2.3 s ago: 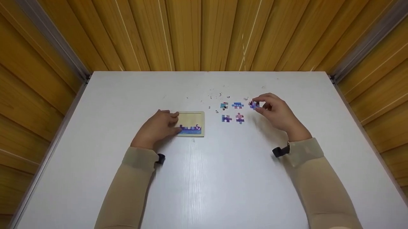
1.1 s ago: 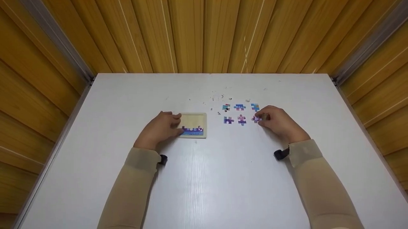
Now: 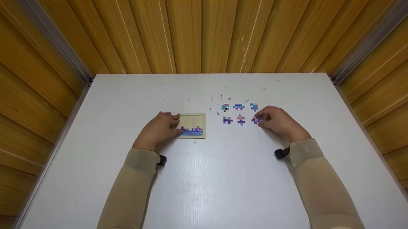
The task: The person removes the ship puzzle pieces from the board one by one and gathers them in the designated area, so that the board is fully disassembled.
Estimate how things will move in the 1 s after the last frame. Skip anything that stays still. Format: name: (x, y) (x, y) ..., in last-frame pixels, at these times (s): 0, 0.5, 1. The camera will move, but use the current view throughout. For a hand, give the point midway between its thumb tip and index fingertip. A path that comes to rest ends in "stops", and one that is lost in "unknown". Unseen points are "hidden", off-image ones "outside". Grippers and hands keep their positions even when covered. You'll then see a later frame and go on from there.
right hand: (260, 123) (259, 120) (251, 114)

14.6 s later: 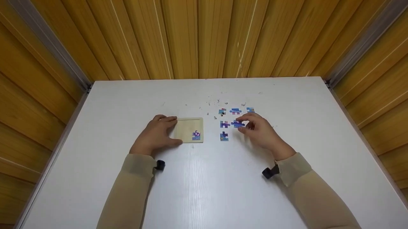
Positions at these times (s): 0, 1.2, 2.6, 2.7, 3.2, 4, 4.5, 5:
wide blue edge puzzle piece with ship hull: (238, 124) (237, 130) (240, 136) stops
right hand: (240, 127) (240, 133) (243, 140) (243, 140) (239, 138) (196, 121) (191, 127) (195, 134)

